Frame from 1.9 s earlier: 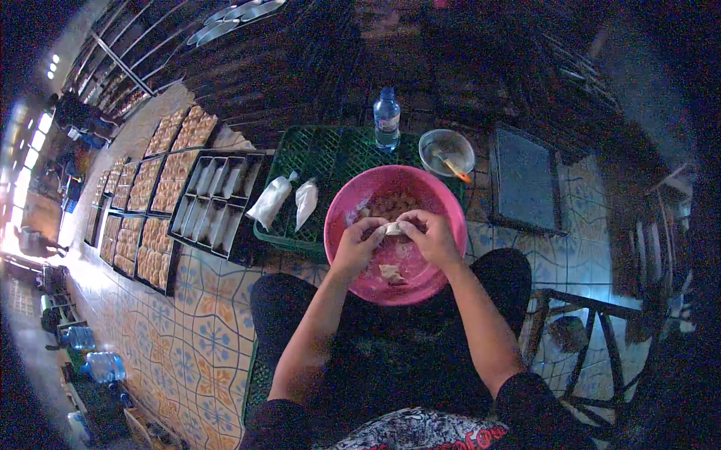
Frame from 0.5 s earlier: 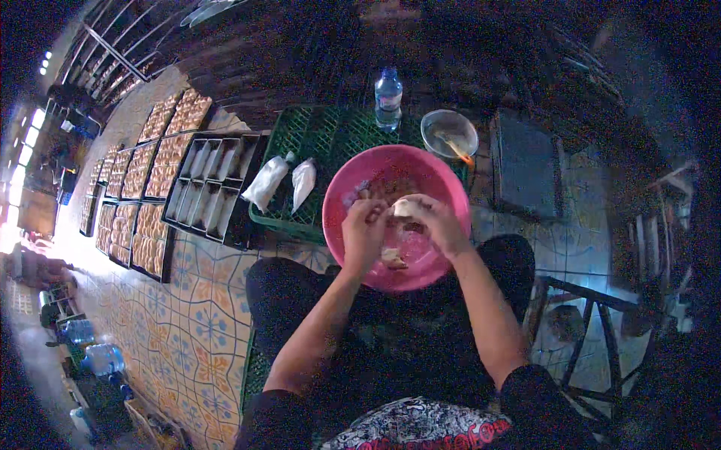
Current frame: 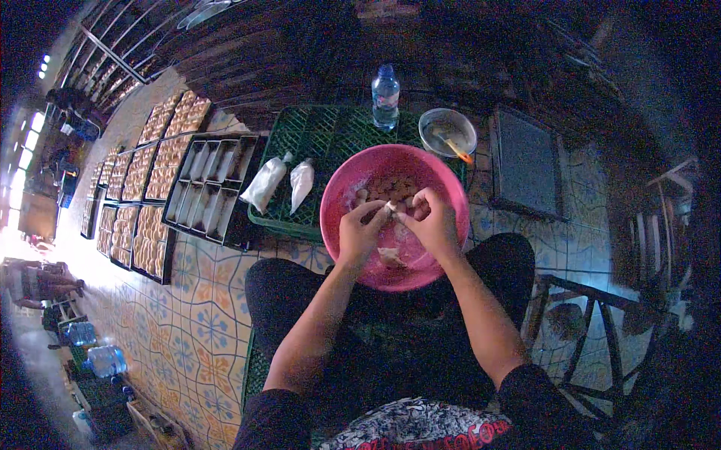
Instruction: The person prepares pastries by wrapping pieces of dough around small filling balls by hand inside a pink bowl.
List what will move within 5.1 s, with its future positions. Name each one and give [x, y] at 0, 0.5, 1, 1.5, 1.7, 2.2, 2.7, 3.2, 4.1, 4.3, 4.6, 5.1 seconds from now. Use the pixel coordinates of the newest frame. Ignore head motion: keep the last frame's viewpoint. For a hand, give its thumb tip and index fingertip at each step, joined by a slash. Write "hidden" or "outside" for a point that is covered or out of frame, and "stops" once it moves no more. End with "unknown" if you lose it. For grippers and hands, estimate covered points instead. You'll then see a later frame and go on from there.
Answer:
right hand: [398, 212]/[407, 202] [401, 207]/[400, 204] [401, 212]/[397, 201] [398, 211]/[395, 211] [400, 205]/[399, 201] [400, 210]/[399, 205] [394, 215]/[392, 203] [402, 208]/[401, 204] [398, 216]/[397, 209] [403, 208]/[396, 204] [404, 206]/[403, 194] [397, 210]/[400, 201]

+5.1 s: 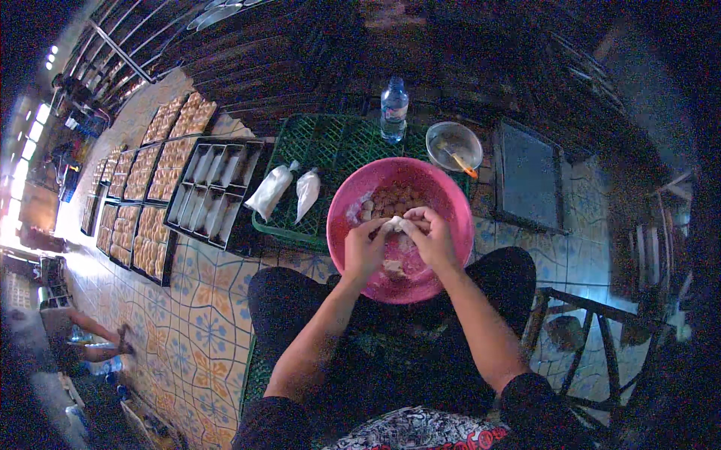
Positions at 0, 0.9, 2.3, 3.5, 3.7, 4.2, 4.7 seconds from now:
small white dough piece: [397, 224] [405, 218] [396, 228] [400, 223] [401, 230] [402, 232] [412, 228]
left hand: [390, 225]/[389, 218] [402, 225]/[399, 221] [387, 221]/[391, 223] [396, 222]/[399, 219] [392, 222]/[397, 220] [391, 229]/[398, 229] [400, 230]/[399, 221]
right hand: [402, 223]/[405, 214] [408, 217]/[409, 209] [399, 240]/[392, 209] [403, 232]/[403, 215] [402, 242]/[401, 216] [404, 244]/[406, 218] [406, 234]/[409, 224]

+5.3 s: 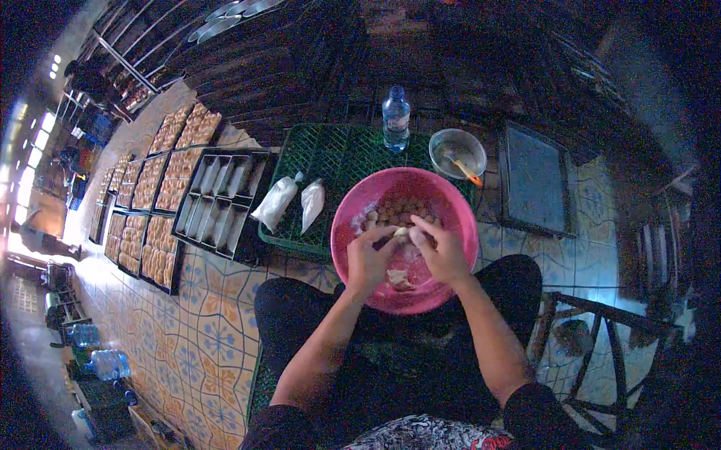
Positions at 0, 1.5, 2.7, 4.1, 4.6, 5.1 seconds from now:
small white dough piece: [401, 233] [406, 230] [398, 234] [400, 237] [402, 239] [402, 248]
right hand: [413, 230]/[409, 228] [412, 226]/[407, 223] [406, 241]/[404, 223] [400, 246]/[401, 225] [402, 248]/[406, 227] [401, 254]/[406, 236]

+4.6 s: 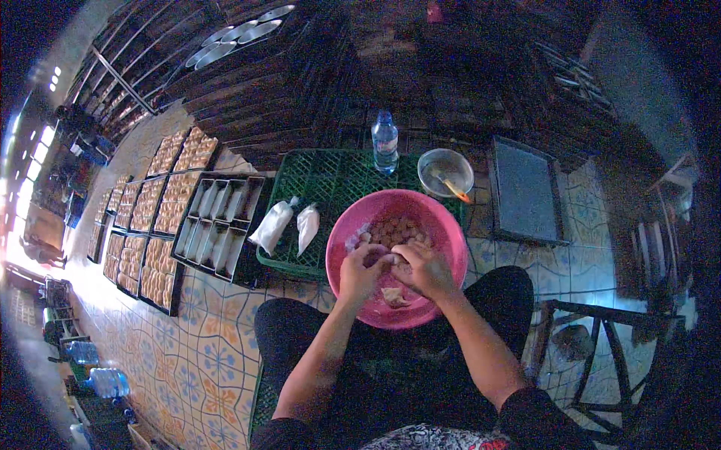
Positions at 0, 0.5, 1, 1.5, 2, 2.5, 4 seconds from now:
ragged lump of pale dough: [393, 296] [393, 296] [393, 296] [394, 286] [394, 276] [391, 262] [378, 267]
left hand: [389, 256]/[382, 247] [386, 263]/[377, 246] [385, 262]/[378, 251] [395, 284]/[394, 285] [392, 272]/[391, 256] [387, 263]/[382, 242] [390, 269]/[385, 262]
right hand: [395, 267]/[398, 247] [394, 273]/[398, 256] [394, 273]/[393, 254] [423, 232]/[421, 221] [423, 238]/[420, 229] [395, 271]/[395, 251] [397, 274]/[395, 257]

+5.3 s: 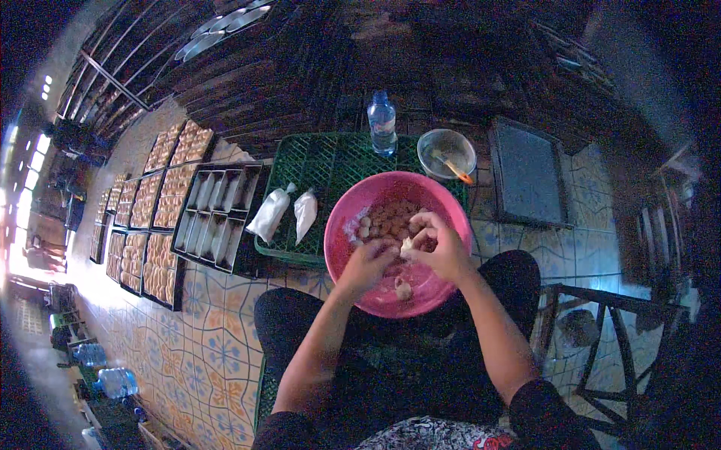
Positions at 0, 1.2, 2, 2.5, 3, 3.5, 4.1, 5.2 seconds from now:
left hand: [404, 267]/[405, 257] [392, 239]/[396, 240] [396, 241]/[393, 228] [400, 244]/[401, 242] [395, 235]/[396, 234] [402, 246]/[401, 241] [392, 246]/[387, 232] [390, 244]/[390, 242]
right hand: [409, 243]/[413, 231] [406, 245]/[407, 234] [404, 237]/[400, 235] [407, 239]/[405, 232] [408, 243]/[405, 235] [408, 238]/[409, 237] [399, 248]/[400, 232] [399, 251]/[397, 237]

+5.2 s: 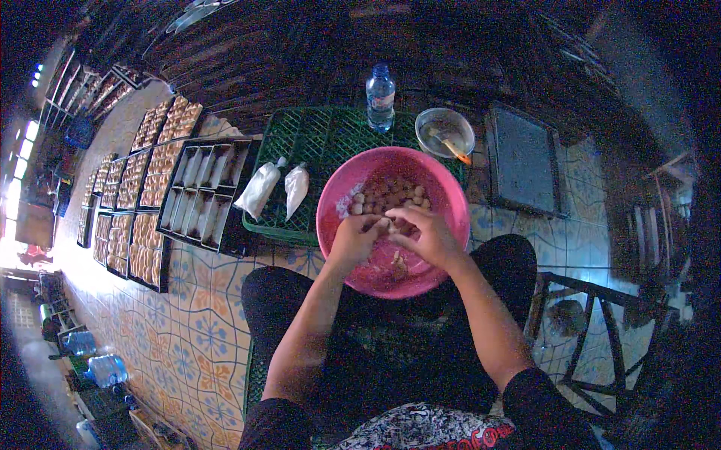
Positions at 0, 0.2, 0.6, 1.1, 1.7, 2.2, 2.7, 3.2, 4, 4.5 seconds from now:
small white dough piece: [389, 225] [386, 233] [397, 233] [394, 226] [401, 225] [391, 219] [396, 227] [395, 223] [395, 221] [403, 230]
left hand: [383, 222]/[382, 220] [384, 228]/[384, 224] [392, 229]/[392, 235] [389, 224]/[386, 222] [393, 218]/[389, 213] [384, 213]/[380, 206] [389, 216]/[390, 212] [386, 218]/[395, 214] [387, 219]/[396, 217] [392, 225]/[399, 225]
right hand: [393, 229]/[391, 215] [394, 237]/[394, 225] [401, 231]/[400, 232] [401, 227]/[402, 219] [405, 219]/[405, 215] [405, 224]/[402, 207] [398, 231]/[398, 214] [397, 231]/[397, 213] [397, 235]/[395, 210] [405, 237]/[406, 221]

